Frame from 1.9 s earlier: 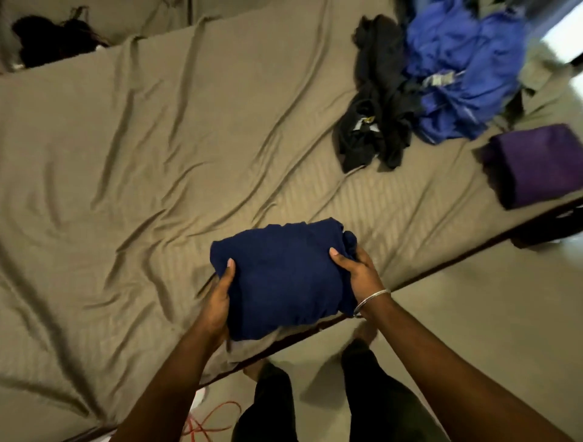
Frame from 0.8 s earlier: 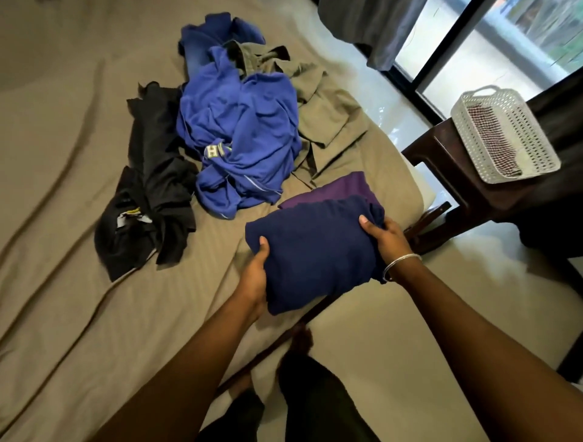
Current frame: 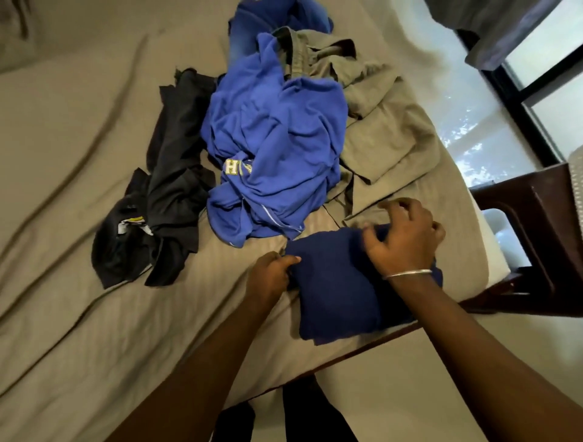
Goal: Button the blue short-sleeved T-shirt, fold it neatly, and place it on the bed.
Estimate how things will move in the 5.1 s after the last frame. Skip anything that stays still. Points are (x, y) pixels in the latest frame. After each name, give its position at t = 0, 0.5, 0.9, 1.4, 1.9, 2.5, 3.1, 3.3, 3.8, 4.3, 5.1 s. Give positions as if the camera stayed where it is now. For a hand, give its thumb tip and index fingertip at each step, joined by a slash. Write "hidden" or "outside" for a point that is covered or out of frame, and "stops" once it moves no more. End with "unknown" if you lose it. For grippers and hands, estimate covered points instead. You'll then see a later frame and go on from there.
blue NY polo T-shirt: (275, 150) (271, 147) (153, 216) outside hidden hidden hidden hidden hidden hidden hidden
left hand: (297, 257)/(294, 267) (231, 254)/(235, 257) (133, 293)/(111, 252) unknown
right hand: (369, 225)/(385, 208) (267, 209)/(271, 202) (53, 344)/(103, 350) unknown

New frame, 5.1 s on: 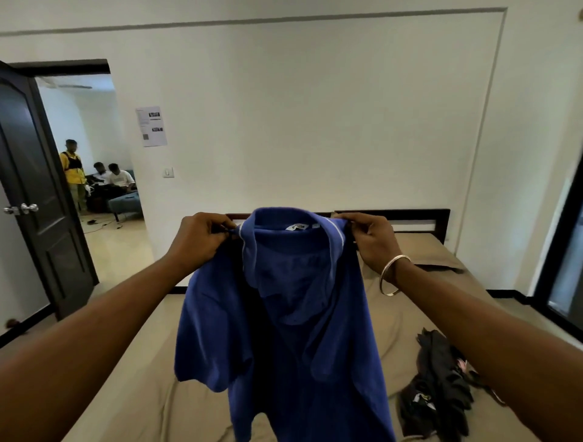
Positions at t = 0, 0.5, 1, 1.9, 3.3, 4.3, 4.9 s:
blue NY polo T-shirt: (287, 337) (288, 367) (284, 433) outside outside outside outside
left hand: (227, 234)/(235, 231) (231, 261)/(227, 264) (222, 371)/(218, 379) (257, 375)/(253, 375) (275, 433)/(273, 427) (279, 434)/(276, 426) (274, 433)/(275, 432)
right hand: (353, 227)/(335, 220) (343, 251)/(335, 256) (335, 343)/(327, 349) (319, 362)/(318, 365) (286, 431)/(273, 424) (279, 426)/(277, 425) (279, 430)/(278, 427)

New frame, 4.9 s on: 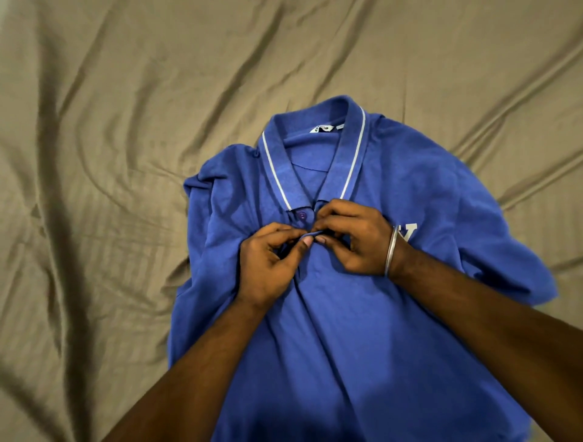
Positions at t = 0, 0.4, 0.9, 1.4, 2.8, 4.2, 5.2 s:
blue NY polo T-shirt: (342, 303) (342, 301) (341, 296) (342, 291) stops
left hand: (306, 235)/(306, 232) (310, 230)/(313, 234) (296, 215)/(301, 221) (307, 196)/(308, 187) (305, 200)/(299, 203) (308, 198)/(297, 208) (317, 190)/(310, 205)
right hand: (318, 231)/(313, 225) (318, 225)/(314, 221) (330, 217)/(318, 193) (343, 202)/(322, 180) (324, 200)/(328, 194) (319, 200)/(318, 192) (326, 184)/(323, 176)

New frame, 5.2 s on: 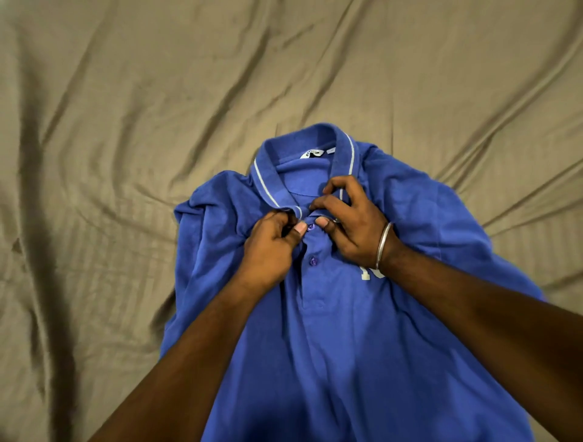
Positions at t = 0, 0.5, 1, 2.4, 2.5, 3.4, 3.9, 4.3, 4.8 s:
left hand: (310, 218)/(303, 232) (313, 214)/(310, 220) (303, 224)/(307, 238) (319, 239)/(311, 234) (310, 237)/(309, 232) (315, 226)/(303, 225) (327, 231)/(313, 228) (319, 230)/(308, 231) (308, 229)/(301, 230)
right hand: (318, 211)/(315, 201) (317, 218)/(319, 206) (328, 223)/(330, 218) (318, 226)/(318, 216) (316, 228)/(318, 217) (328, 217)/(324, 214) (323, 217)/(323, 218) (323, 215)/(322, 212) (323, 213)/(323, 212)

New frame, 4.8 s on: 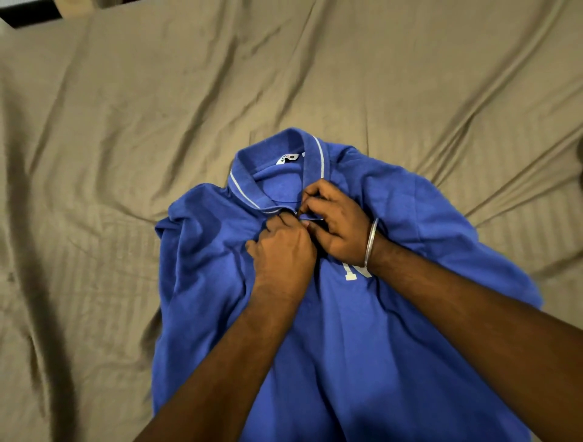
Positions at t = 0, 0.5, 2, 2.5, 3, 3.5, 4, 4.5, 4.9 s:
blue NY polo T-shirt: (328, 319) (331, 329) (332, 363) (326, 333) (331, 325) (328, 322) (323, 323) (336, 322) (335, 328)
left hand: (290, 233)/(284, 235) (286, 256)/(277, 243) (197, 234)/(189, 231) (151, 186)/(140, 188) (162, 173)/(173, 168) (221, 202)/(210, 177) (430, 265)/(416, 221) stops
right hand: (301, 216)/(303, 215) (393, 201)/(398, 182) (418, 212)/(429, 208) (496, 124)/(510, 118) (493, 129)/(467, 109) (474, 181)/(492, 188) (577, 179)/outside (548, 278)/(557, 283) (505, 387)/(502, 391)

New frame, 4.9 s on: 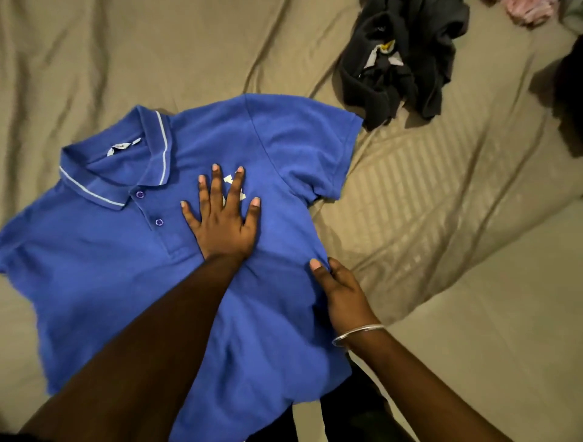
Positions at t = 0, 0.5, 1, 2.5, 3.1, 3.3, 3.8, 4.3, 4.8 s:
blue NY polo T-shirt: (193, 273) (189, 294) (188, 295) (179, 303) (177, 303) (185, 297) (199, 298) (192, 297) (189, 288)
left hand: (254, 200)/(236, 170) (282, 268)/(275, 231) (295, 282)/(280, 242) outside outside outside outside outside (62, 390)/(47, 378)
right hand: (307, 264)/(305, 267) (335, 324)/(358, 326) (389, 365)/(395, 379) (187, 358)/(184, 311) (244, 351)/(244, 321) (340, 320)/(356, 302) (382, 333)/(393, 330) (355, 340)/(368, 311) (203, 296)/(223, 254)

